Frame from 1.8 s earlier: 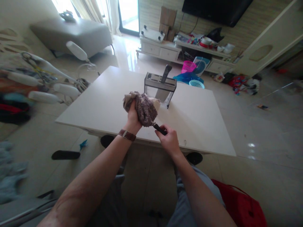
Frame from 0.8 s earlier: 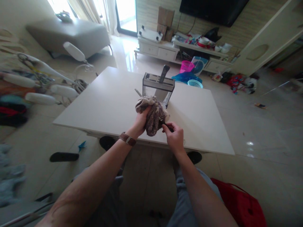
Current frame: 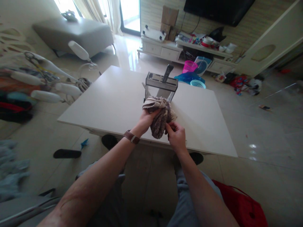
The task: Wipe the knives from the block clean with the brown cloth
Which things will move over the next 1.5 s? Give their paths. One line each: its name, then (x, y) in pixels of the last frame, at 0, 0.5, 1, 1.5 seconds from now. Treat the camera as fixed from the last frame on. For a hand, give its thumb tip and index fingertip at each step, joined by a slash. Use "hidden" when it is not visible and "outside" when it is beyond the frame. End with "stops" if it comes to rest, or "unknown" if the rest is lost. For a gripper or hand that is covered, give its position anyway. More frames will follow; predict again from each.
brown cloth: (160, 114) (161, 117) (151, 109) (146, 105)
black-handled honing steel: (169, 126) (171, 126) (163, 123) (160, 125)
left hand: (161, 108)/(158, 103) (164, 113)/(162, 109) (150, 101)/(148, 96) (145, 98)/(146, 96)
right hand: (165, 122)/(166, 128) (166, 122)/(167, 129) (162, 126)/(164, 130) (158, 129)/(161, 132)

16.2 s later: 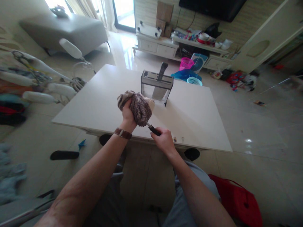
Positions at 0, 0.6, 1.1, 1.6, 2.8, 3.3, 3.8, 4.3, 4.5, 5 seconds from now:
brown cloth: (138, 107) (139, 108) (140, 108) (141, 109) stops

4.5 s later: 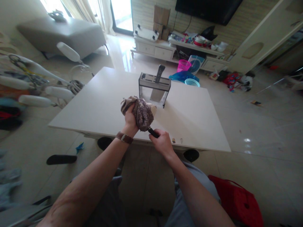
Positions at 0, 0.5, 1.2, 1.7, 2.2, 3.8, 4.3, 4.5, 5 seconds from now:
brown cloth: (141, 112) (141, 112) (141, 113) (141, 113) (133, 108) hidden (128, 108) (135, 109) (151, 115)
black-handled honing steel: (151, 131) (151, 131) (151, 131) (151, 131) (148, 129) (149, 128) (146, 125) (150, 126) (161, 129)
left hand: (135, 102)/(138, 102) (135, 101)/(138, 102) (135, 101)/(138, 102) (135, 101)/(139, 102) (128, 96)/(130, 95) unknown
right hand: (151, 136)/(152, 140) (151, 136)/(152, 140) (151, 136)/(152, 140) (151, 136)/(153, 140) (150, 135)/(151, 140) (150, 134)/(152, 136) (154, 135)/(154, 136) (155, 134)/(156, 135) (156, 128)/(157, 129)

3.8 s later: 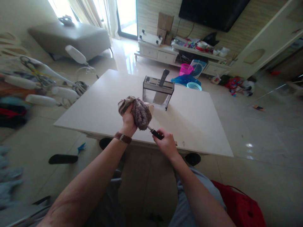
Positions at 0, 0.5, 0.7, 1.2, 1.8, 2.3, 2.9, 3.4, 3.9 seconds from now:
brown cloth: hidden (132, 109) (139, 111) (154, 117) (155, 117) (156, 117) (154, 115) (158, 119) (153, 115)
black-handled honing steel: (152, 131) (149, 128) (154, 128) (164, 132) (165, 131) (166, 128) (166, 126) (169, 129) (165, 126)
right hand: (154, 136)/(155, 138) (157, 137)/(157, 138) (158, 136)/(159, 137) (159, 131)/(160, 131) (159, 131)/(161, 132) (163, 128)/(164, 127) (163, 127)/(164, 129) stops

